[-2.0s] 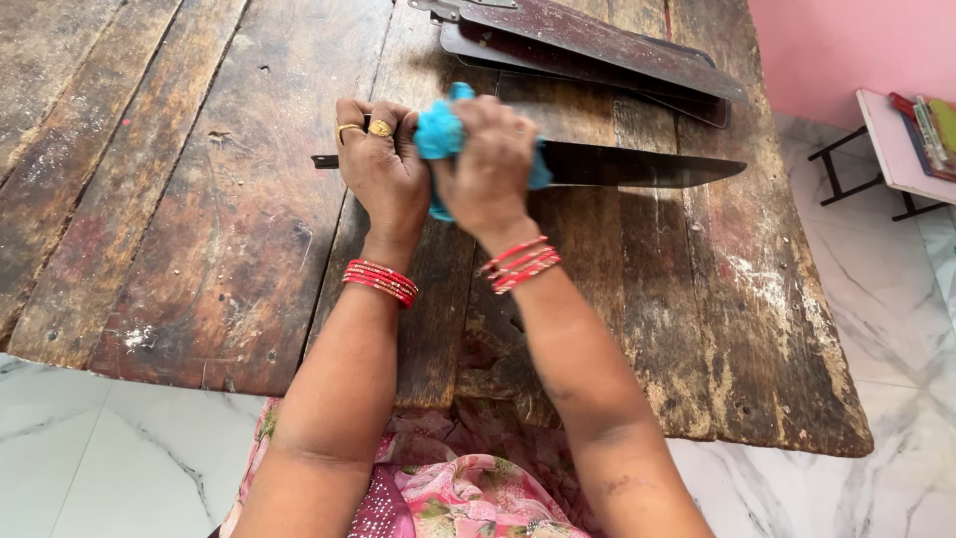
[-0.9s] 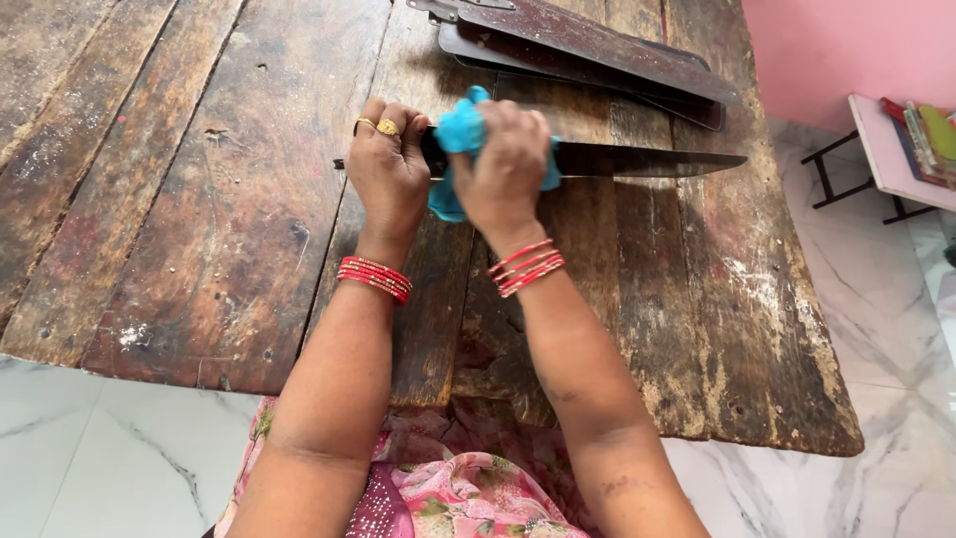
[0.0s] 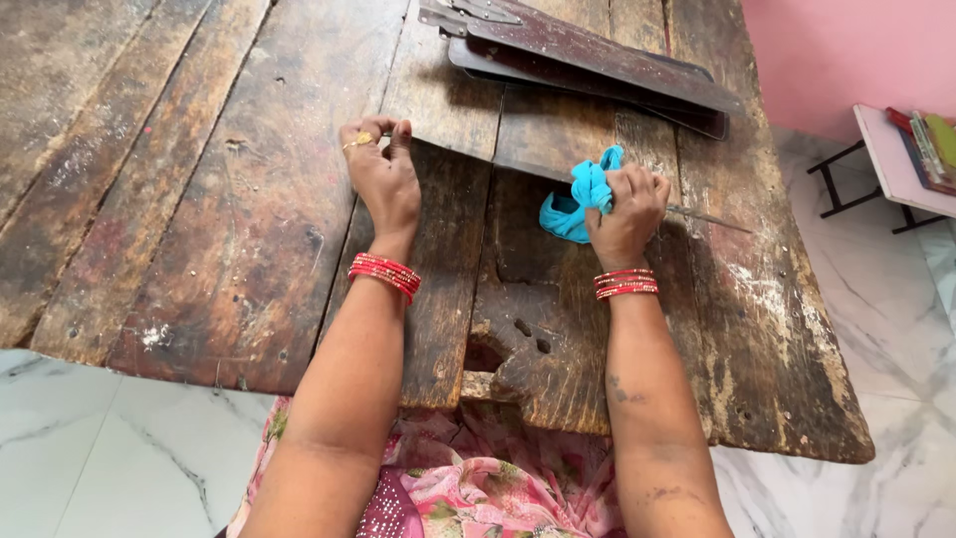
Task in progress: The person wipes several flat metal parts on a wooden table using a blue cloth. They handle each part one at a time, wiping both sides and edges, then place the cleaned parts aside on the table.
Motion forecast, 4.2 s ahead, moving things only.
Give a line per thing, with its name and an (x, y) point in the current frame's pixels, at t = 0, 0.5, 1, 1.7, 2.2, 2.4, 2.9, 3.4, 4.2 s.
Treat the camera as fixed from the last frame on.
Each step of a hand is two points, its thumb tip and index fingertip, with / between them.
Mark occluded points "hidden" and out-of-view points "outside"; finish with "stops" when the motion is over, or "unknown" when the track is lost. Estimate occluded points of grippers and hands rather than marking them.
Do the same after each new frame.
blue cloth: (586, 194) (576, 213) (531, 166) (619, 179) (494, 182) (553, 181) (600, 193) (539, 197) (630, 190)
black metal fan blade: (560, 181) (532, 181) (582, 195) (576, 188) (582, 188) (576, 193) (580, 197) (591, 196) (598, 195)
left hand: (407, 120)/(398, 132) (381, 148)/(373, 128) (435, 151)/(436, 150) (407, 138)/(432, 155) (399, 137)/(428, 154) (396, 142)/(424, 162) (400, 143)/(425, 163) (406, 143)/(432, 163) (417, 142)/(442, 163)
right hand: (587, 184)/(602, 181) (584, 194)/(592, 202) (510, 150)/(523, 141) (608, 159)/(625, 152) (469, 197)/(482, 152) (534, 178)/(555, 147) (579, 181)/(606, 157) (506, 199)/(530, 158) (603, 181)/(635, 161)

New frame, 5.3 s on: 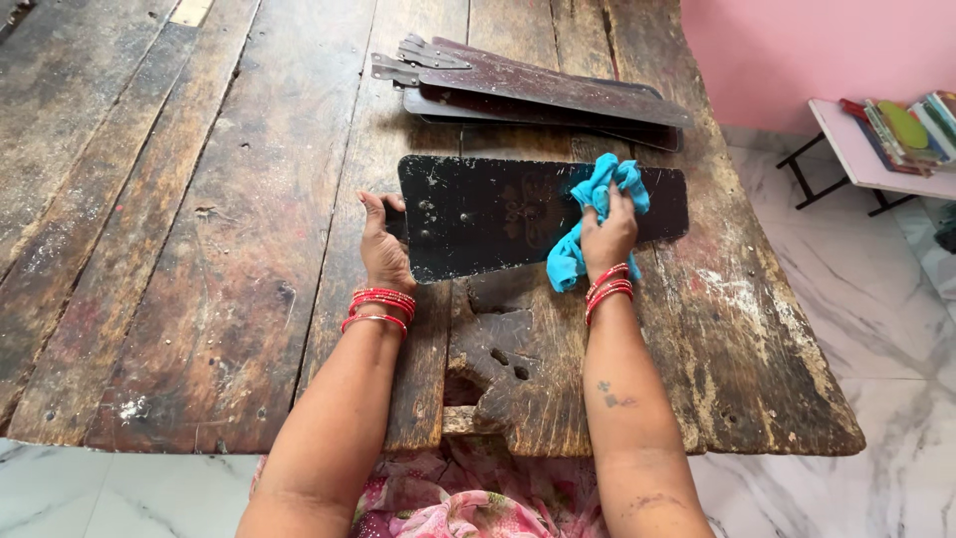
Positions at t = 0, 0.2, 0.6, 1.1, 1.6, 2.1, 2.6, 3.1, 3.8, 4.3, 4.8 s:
blue cloth: (600, 209) (558, 195) (420, 200) (605, 208) (455, 210) (576, 202) (477, 201) (559, 205) (424, 213) (436, 210) (482, 212)
left hand: (361, 190)/(395, 207) (361, 189)/(396, 207) (359, 200)/(396, 183) (366, 192)/(400, 212) (359, 186)/(395, 200) (355, 191)/(392, 209) (350, 191)/(387, 206) (350, 189)/(386, 208) (362, 193)/(410, 183) (367, 198)/(418, 187) (356, 210)/(394, 221)
right hand: (589, 201)/(612, 175) (569, 191)/(588, 145) (394, 219)/(386, 166) (585, 194)/(612, 175) (434, 249)/(439, 187) (550, 201)/(577, 166) (455, 219)/(468, 171) (540, 199)/(551, 164) (397, 259)/(386, 211) (437, 253)/(411, 211) (471, 241)/(460, 195)

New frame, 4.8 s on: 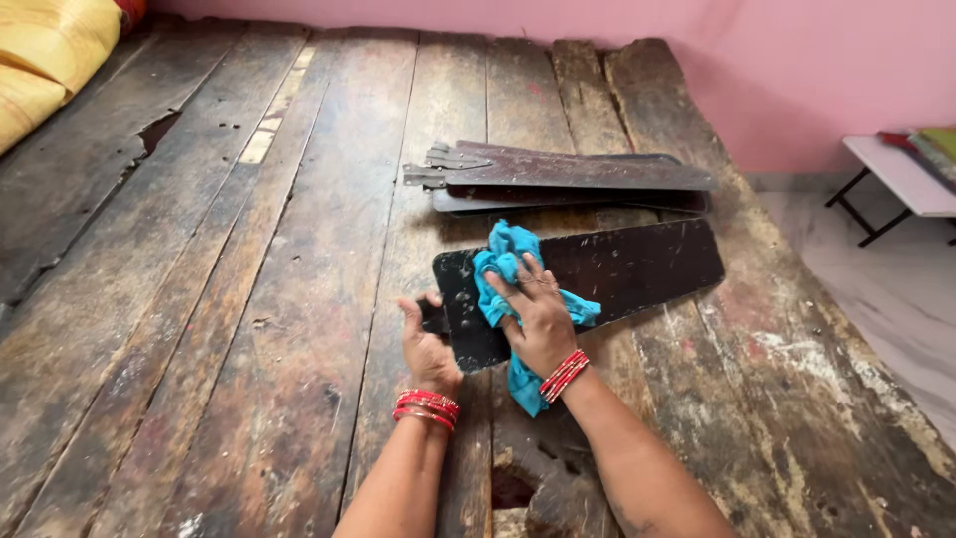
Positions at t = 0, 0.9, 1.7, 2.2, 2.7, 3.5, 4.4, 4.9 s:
blue cloth: (512, 287) (466, 320) (488, 291) (567, 280) (491, 296) (576, 275) (491, 289) (491, 291)
left hand: (397, 300)/(433, 306) (410, 298)/(453, 289) (410, 293)/(455, 277) (435, 293)/(452, 280) (426, 294)/(448, 281) (418, 292)/(440, 278) stops
right hand: (507, 315)/(489, 274) (460, 354)/(438, 320) (474, 325)/(462, 282) (545, 270)/(557, 236) (477, 321)/(469, 278) (555, 268)/(571, 232) (474, 319)/(465, 278) (472, 319)/(466, 280)

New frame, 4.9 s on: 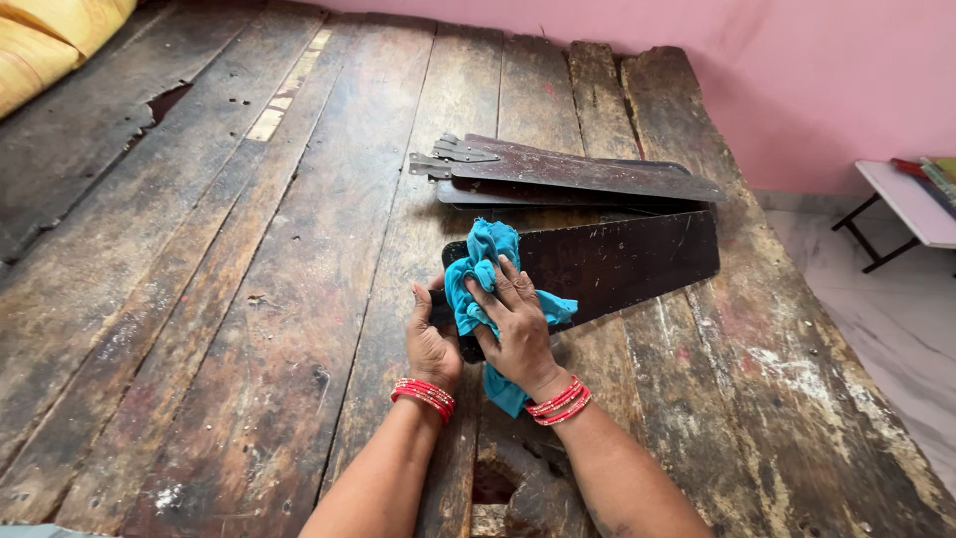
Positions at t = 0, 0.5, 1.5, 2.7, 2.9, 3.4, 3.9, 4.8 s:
blue cloth: (490, 288) (501, 287) (575, 274) (526, 278) (506, 278) (638, 276) (498, 286) (493, 280)
left hand: (413, 287)/(443, 277) (412, 287)/(439, 278) (418, 289)/(446, 280) (426, 292)/(451, 285) stops
right hand: (469, 316)/(465, 276) (480, 304)/(476, 266) (556, 271)/(573, 233) (487, 297)/(511, 246) (469, 313)/(480, 260) (622, 261)/(663, 235) (473, 317)/(470, 276) (469, 326)/(468, 278)

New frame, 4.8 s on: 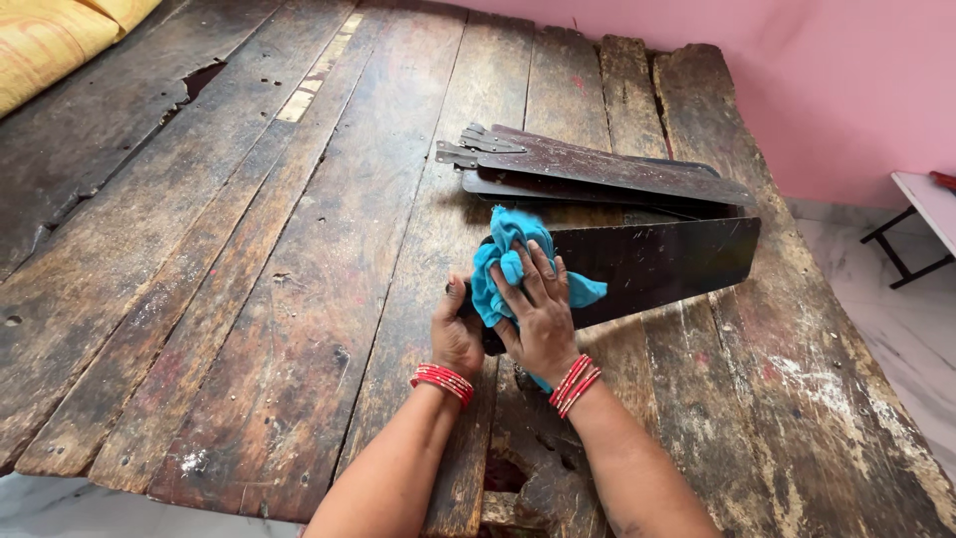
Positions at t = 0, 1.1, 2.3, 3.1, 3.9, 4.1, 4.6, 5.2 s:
blue cloth: (518, 272) (647, 307) (537, 279) (668, 258) (710, 271) (729, 283) (593, 277) (778, 330)
black metal fan blade: (620, 269) (618, 296) (599, 286) (583, 285) (583, 267) (580, 270) (594, 306) (580, 304)
left hand: (452, 278)/(478, 276) (458, 279)/(435, 272) (457, 303)/(441, 267) (448, 289)/(431, 251) (461, 294)/(442, 266) (456, 294)/(436, 265) (440, 291)/(428, 266) (426, 287)/(412, 264)
right hand: (490, 316)/(495, 269) (652, 290)/(661, 286) (537, 274)/(534, 250) (644, 251)/(655, 228) (651, 257)/(673, 230) (690, 268)/(722, 237) (548, 275)/(550, 238) (750, 304)/(758, 278)

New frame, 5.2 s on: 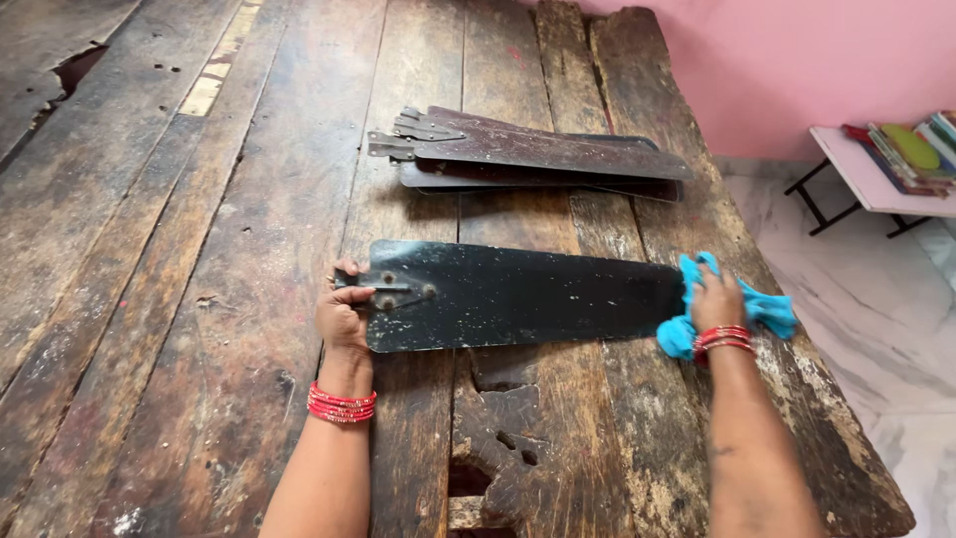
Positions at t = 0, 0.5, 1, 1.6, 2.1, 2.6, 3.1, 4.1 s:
blue cloth: (717, 306) (572, 278) (440, 271) (445, 217) (443, 205) (430, 255) (455, 352) (590, 264)
black metal fan blade: (530, 296) (420, 177) (306, 193) (284, 204) (296, 197) stops
maroon metal fan blade: (545, 151) (545, 151) (545, 151) (542, 155) (543, 161) (525, 177) (518, 238) (560, 279)
left hand: (368, 295)/(349, 272) (274, 295)/(241, 284) (231, 302)/(197, 298) (207, 299)/(177, 296) (222, 250)/(145, 247) (335, 236)/(336, 226) (356, 260)/(360, 249) (385, 281)/(391, 271)
right hand: (692, 282)/(698, 257) (572, 257)/(568, 233) (447, 227)/(431, 224) (461, 159)/(442, 170) (447, 155)/(440, 157) (442, 208)/(431, 208) (478, 279)/(464, 291) (570, 251)/(586, 231)

